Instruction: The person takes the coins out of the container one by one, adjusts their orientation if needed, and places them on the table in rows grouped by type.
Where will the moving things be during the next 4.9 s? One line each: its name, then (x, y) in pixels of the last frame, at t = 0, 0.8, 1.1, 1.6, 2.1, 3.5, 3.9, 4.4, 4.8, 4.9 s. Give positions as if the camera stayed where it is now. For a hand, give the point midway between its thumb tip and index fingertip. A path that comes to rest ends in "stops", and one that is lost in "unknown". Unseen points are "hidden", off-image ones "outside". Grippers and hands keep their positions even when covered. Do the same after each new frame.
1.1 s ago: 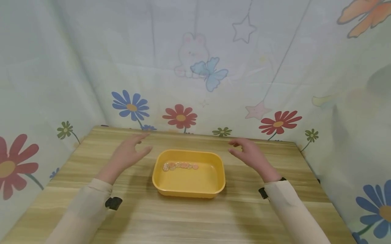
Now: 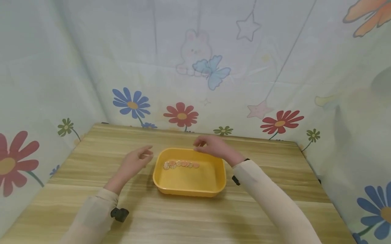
silver coin: (167, 165) (167, 165) (167, 165) (167, 165) (167, 165) (166, 168) (167, 170) (168, 166) (169, 158) (170, 156)
left hand: (150, 149) (153, 155) (154, 156) stops
right hand: (190, 147) (173, 154) (170, 155) (167, 161) (165, 163) (165, 166) (164, 166) (166, 162) (168, 155) (167, 154)

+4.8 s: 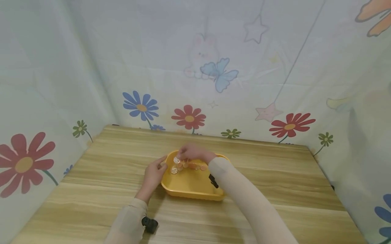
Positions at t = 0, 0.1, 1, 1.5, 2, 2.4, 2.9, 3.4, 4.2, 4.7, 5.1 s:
silver coin: (177, 160) (177, 158) (194, 157) (209, 161) (226, 162) (237, 165) (245, 169) (241, 173) (240, 175) stops
right hand: (175, 157) (175, 155) (193, 155) (207, 158) (223, 160) (233, 162) (241, 167) (238, 171) stops

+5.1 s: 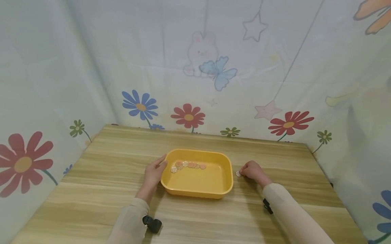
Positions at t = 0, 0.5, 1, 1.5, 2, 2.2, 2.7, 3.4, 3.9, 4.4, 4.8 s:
copper coin: (203, 167) (203, 167) (203, 167) (203, 167) (203, 167) (203, 167) (203, 167) (203, 167) (202, 168) (190, 170) (187, 173)
right hand: (236, 172) (236, 171) (237, 162) (226, 151) (209, 151) (205, 152) (200, 155) (202, 164) (199, 168) (187, 169) (183, 170)

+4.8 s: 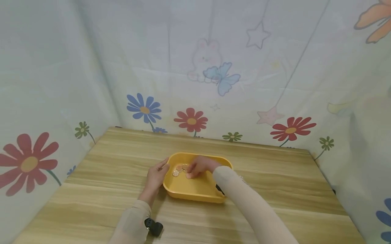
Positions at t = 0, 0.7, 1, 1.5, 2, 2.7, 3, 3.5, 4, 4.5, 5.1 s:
copper coin: (189, 176) (186, 176) (183, 175) (182, 174) (181, 174) (182, 167) (183, 162) (193, 156) (213, 161) (229, 173) (237, 182)
right hand: (186, 173) (181, 173) (180, 173) (181, 170) (180, 170) (182, 165) (183, 161) (192, 154) (210, 159) (224, 170) (234, 180)

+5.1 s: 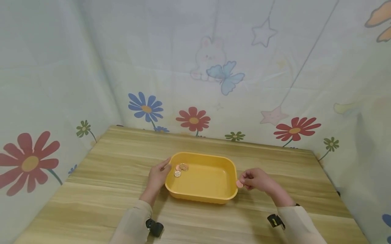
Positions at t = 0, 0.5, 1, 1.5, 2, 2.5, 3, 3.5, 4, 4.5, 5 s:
copper coin: (239, 183) (245, 189) (245, 192) stops
right hand: (236, 181) (241, 186) (241, 188) (241, 189) (241, 188) (241, 188) (241, 188) (240, 176) (231, 165) (215, 160) (198, 161)

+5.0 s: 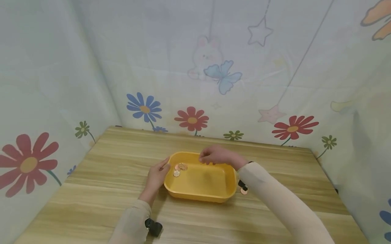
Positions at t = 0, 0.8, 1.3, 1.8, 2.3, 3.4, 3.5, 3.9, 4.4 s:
silver coin: (177, 173) (177, 173) (177, 173) (177, 173) (177, 174) (179, 170) (180, 169) (186, 162) (199, 158)
right hand: (196, 160) (181, 165) (177, 169) (175, 171) (174, 172) (177, 166) (178, 164) (184, 158) (196, 155)

